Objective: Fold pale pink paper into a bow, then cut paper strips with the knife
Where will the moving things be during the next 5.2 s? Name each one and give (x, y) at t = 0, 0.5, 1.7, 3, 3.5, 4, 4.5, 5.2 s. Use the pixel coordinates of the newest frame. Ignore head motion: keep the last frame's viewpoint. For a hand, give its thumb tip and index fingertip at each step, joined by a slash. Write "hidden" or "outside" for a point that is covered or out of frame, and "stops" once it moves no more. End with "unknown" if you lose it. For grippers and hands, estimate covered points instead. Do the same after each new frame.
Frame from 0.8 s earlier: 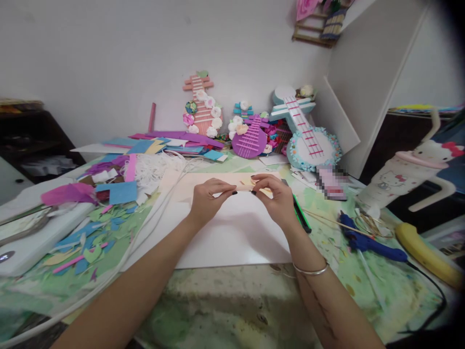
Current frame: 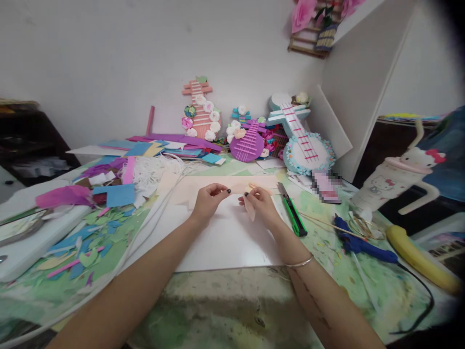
small pale pink paper piece: (249, 207) (236, 209) stops
left hand: (233, 191)/(228, 193) (239, 198)/(233, 200) (239, 201)/(234, 203) (229, 205)/(227, 202) (226, 205)/(228, 206) (228, 205)/(230, 205) (228, 205)/(229, 206) (230, 201)/(228, 199)
right hand: (245, 191)/(251, 197) (240, 193)/(246, 195) (246, 191)/(250, 183) (248, 208)/(244, 205) (245, 207)/(240, 205) (246, 208)/(241, 207) stops

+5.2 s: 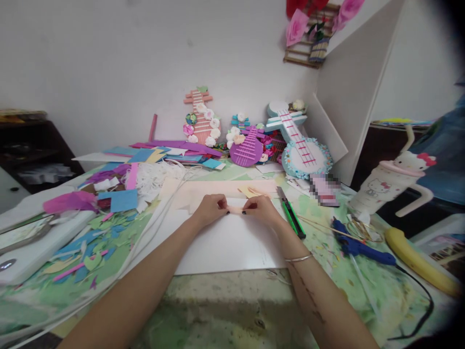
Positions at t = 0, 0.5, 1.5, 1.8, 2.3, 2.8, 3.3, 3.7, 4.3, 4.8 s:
right hand: (245, 212)/(243, 212) (244, 212)/(243, 211) (245, 210)/(239, 205) (244, 211)/(237, 212) (263, 193)/(261, 187) (266, 189)/(268, 186) (248, 207)/(241, 206) (242, 215)/(237, 209) (248, 211)/(238, 208) (247, 213)/(238, 207)

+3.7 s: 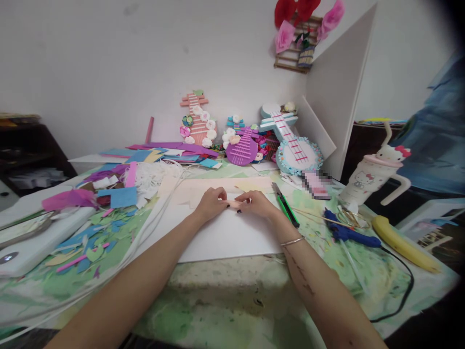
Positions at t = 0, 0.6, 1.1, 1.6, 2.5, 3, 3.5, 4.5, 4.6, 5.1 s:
small pale pink paper piece: (234, 205) (234, 205) (232, 205) (235, 203) hidden hidden (225, 204) (228, 219) (229, 220) (231, 225)
left hand: (229, 198)/(227, 194) (228, 208)/(226, 200) (228, 200)/(226, 197) (230, 202)/(227, 201) (207, 186)/(203, 183) (206, 185)/(202, 182) (220, 189)/(219, 187) (219, 224)/(226, 229) (219, 222)/(226, 228) (226, 222)/(230, 222)
right hand: (240, 208)/(234, 203) (245, 205)/(235, 202) (244, 206)/(235, 201) (244, 205)/(234, 200) (256, 192)/(255, 188) (261, 189)/(260, 188) (238, 205)/(230, 199) (241, 220)/(232, 224) stops

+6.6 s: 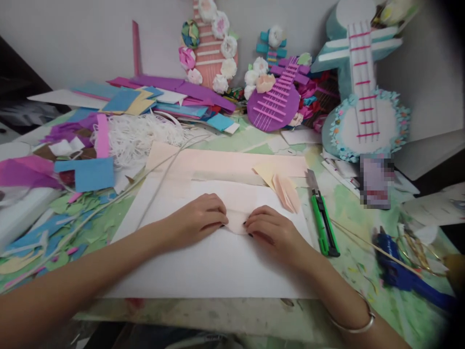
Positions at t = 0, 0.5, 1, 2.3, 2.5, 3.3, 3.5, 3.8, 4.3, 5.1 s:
left hand: (223, 221)/(228, 226) (228, 212)/(232, 223) (231, 217)/(237, 221) (233, 216)/(237, 227) (235, 216)/(237, 218) (229, 218)/(232, 218) (230, 219)/(233, 219) (230, 218)/(232, 219) (232, 217)/(233, 220) (228, 228)/(235, 230)
right hand: (254, 231)/(248, 237) (252, 222)/(240, 229) (249, 215)/(244, 218) (251, 220)/(242, 227) (249, 218)/(240, 222) (251, 216)/(242, 221) (247, 217)/(240, 222) (246, 221)/(240, 220) (247, 221)/(241, 221) (247, 222)/(242, 223)

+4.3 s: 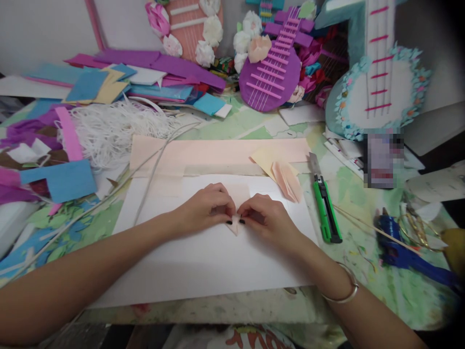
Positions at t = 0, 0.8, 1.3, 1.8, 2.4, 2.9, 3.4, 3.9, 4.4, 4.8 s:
left hand: (230, 215)/(231, 218) (227, 227)/(234, 228) (241, 287)/(234, 230) (243, 282)/(232, 227) (244, 281)/(236, 228) (242, 282)/(236, 229) stops

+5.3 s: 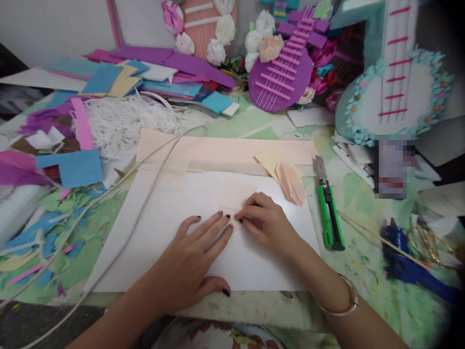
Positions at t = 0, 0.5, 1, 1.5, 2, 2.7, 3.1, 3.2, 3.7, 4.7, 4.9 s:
left hand: (230, 284)/(233, 230) (228, 278)/(236, 229) (233, 284)/(237, 230) (234, 283)/(238, 230) (234, 280)/(238, 231) (236, 283)/(236, 235) (234, 293)/(232, 235) (234, 293)/(233, 232) (225, 270)/(228, 225) (217, 239)/(226, 232) (225, 240)/(227, 240)
right hand: (246, 218)/(237, 220) (246, 217)/(236, 221) (249, 217)/(240, 217) (247, 220)/(241, 213) (259, 214)/(251, 207) (248, 216)/(250, 211) (252, 214)/(251, 215) (252, 220)/(245, 222) (243, 246)/(233, 235) (254, 232)/(242, 228) (254, 231)/(243, 228)

